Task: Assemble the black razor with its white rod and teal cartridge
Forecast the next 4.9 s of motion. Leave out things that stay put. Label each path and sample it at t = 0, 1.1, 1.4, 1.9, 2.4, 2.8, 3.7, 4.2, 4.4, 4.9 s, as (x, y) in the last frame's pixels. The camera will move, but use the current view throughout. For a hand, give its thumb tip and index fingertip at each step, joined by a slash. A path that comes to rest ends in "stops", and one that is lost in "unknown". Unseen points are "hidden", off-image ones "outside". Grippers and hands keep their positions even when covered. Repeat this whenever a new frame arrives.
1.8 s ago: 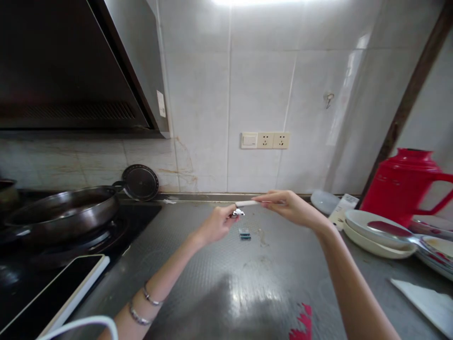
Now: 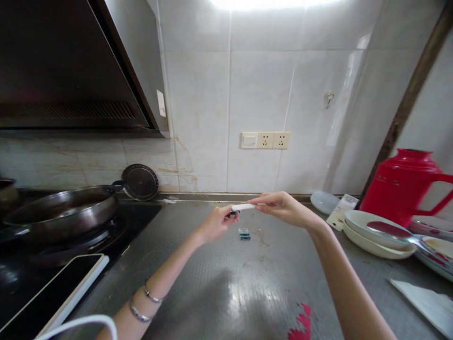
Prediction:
white toothbrush-like rod: (253, 206) (244, 197) (246, 196) (246, 196) (245, 199) (247, 198) (247, 202) (251, 199) (253, 200) (248, 198)
left hand: (236, 219)/(239, 221) (234, 209)/(229, 207) (235, 209)/(230, 207) (234, 211)/(230, 208) (235, 211)/(231, 209) (236, 214)/(234, 211) (239, 216)/(235, 214) (236, 211)/(236, 209) (238, 211)/(237, 209) (238, 215)/(243, 209)
right hand: (258, 208)/(247, 203) (244, 201)/(240, 188) (246, 200)/(241, 187) (246, 203)/(239, 191) (249, 204)/(240, 192) (254, 205)/(243, 193) (254, 209)/(242, 199) (253, 196)/(243, 200) (253, 196)/(247, 202) (252, 201)/(244, 190)

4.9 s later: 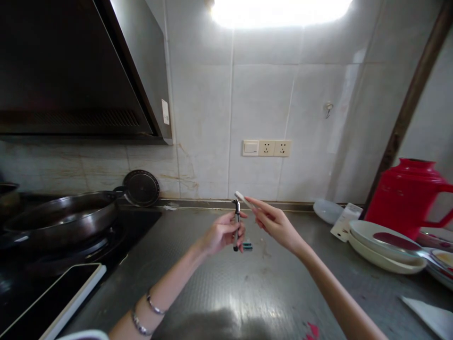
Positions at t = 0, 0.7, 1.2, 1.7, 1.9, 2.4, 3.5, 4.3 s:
left hand: (241, 225)/(246, 218) (241, 217)/(240, 220) (241, 217)/(240, 220) (242, 218)/(240, 220) (240, 218)/(241, 220) (238, 219)/(241, 222) (239, 220)/(241, 224) (240, 221)/(241, 226)
right hand: (255, 211)/(246, 199) (258, 212)/(248, 202) (262, 214)/(251, 205) (261, 214)/(250, 205) (263, 214)/(252, 206) (259, 216)/(249, 206) stops

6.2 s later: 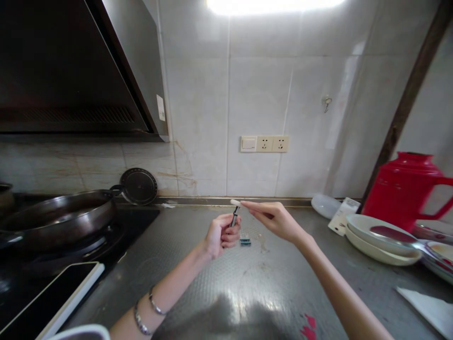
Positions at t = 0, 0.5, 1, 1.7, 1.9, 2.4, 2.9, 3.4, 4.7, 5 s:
black and grey razor handle: (234, 222) (233, 221) (232, 217) (231, 223) (231, 222) (228, 217) (231, 231) stops
white toothbrush-like rod: (246, 208) (246, 214) (266, 193) (251, 233) (250, 234) (250, 228) (251, 235) (251, 235) (250, 242) (252, 238)
left hand: (236, 217)/(239, 222) (236, 216)/(238, 222) (239, 216)/(238, 216) (238, 217)/(237, 218) (238, 217)/(237, 219) (232, 221)/(235, 219) (226, 232)/(235, 233) (224, 233)/(233, 233) (225, 240)/(236, 237) (226, 239)/(235, 236)
right hand: (254, 213)/(243, 202) (253, 216)/(242, 208) (266, 195)/(260, 186) (249, 219)/(246, 224) (248, 220)/(244, 227) (250, 226)/(245, 229) (252, 236)/(259, 249) (251, 239)/(256, 251) (250, 242)/(257, 255) (253, 240)/(263, 254)

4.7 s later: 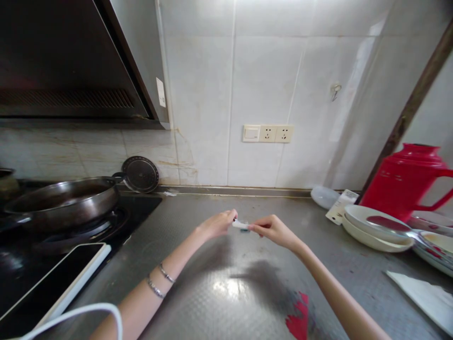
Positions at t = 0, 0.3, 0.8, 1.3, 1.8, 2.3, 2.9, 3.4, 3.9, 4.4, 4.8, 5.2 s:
white toothbrush-like rod: (251, 227) (252, 223) (254, 227) (256, 218) (249, 230) (242, 235) (237, 238) (242, 234) (241, 242) (246, 239) stops
left hand: (226, 225)/(236, 223) (226, 225)/(235, 222) (226, 225)/(235, 221) (237, 213)/(234, 213) (239, 215)/(236, 214) stops
right hand: (250, 227)/(257, 239) (253, 225)/(262, 238) (254, 226)/(264, 239) (256, 216)/(261, 231) (245, 218)/(239, 219) (239, 220)/(237, 230) (237, 221)/(235, 231) (239, 222)/(237, 232) (239, 227)/(237, 237) (243, 221)/(242, 231) (244, 218)/(242, 226) (242, 221)/(242, 231)

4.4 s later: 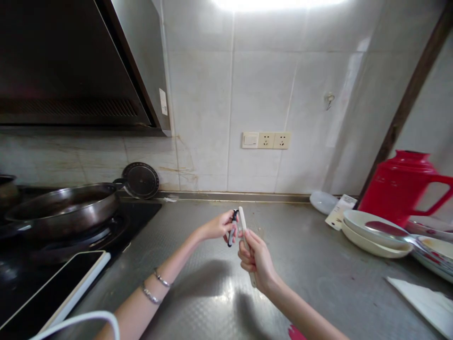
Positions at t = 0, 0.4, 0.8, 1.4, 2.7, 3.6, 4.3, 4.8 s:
black and grey razor handle: (232, 230) (230, 227) (230, 226) (227, 218) (242, 222) stops
white toothbrush-like rod: (247, 246) (246, 241) (243, 243) (245, 198) (249, 201) (248, 202) (252, 200) (256, 199)
left hand: (241, 226)/(238, 223) (240, 224)/(237, 222) (239, 223)/(235, 221) (233, 213)/(230, 211) (240, 218)/(246, 223) (238, 216)/(243, 222) (238, 216)/(243, 222) (240, 217)/(245, 226)
right hand: (245, 228)/(244, 238) (245, 224)/(243, 232) (243, 227)/(243, 237) (251, 198)/(246, 204) (244, 203)/(250, 212) (242, 202)/(250, 212) (245, 202)/(252, 211) (242, 201)/(248, 210)

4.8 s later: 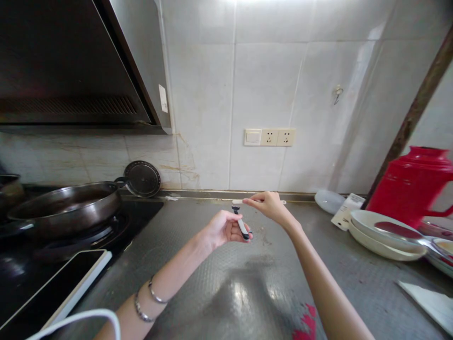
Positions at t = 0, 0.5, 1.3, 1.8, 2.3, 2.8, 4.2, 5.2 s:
black and grey razor handle: (241, 224) (240, 223) (236, 223) (231, 219) (232, 220) (230, 218) (228, 218) (228, 213)
white toothbrush-like rod: (258, 201) (261, 203) (256, 213) (238, 249) stops
teal razor cartridge: hidden hidden hidden hidden hidden (248, 235) (247, 234) (246, 209)
left hand: (241, 218)/(247, 227) (240, 217)/(244, 224) (240, 215)/(238, 213) (237, 212)/(234, 210) (239, 214)/(234, 211) (235, 213)/(232, 211) (234, 213)/(231, 210) (235, 208)/(231, 206)
right hand: (244, 201)/(251, 210) (247, 199)/(255, 210) (253, 202)/(256, 209) (235, 236)/(234, 233) (235, 238)/(235, 239) (250, 225)/(248, 227) (250, 231)/(248, 233) (249, 211)/(248, 214)

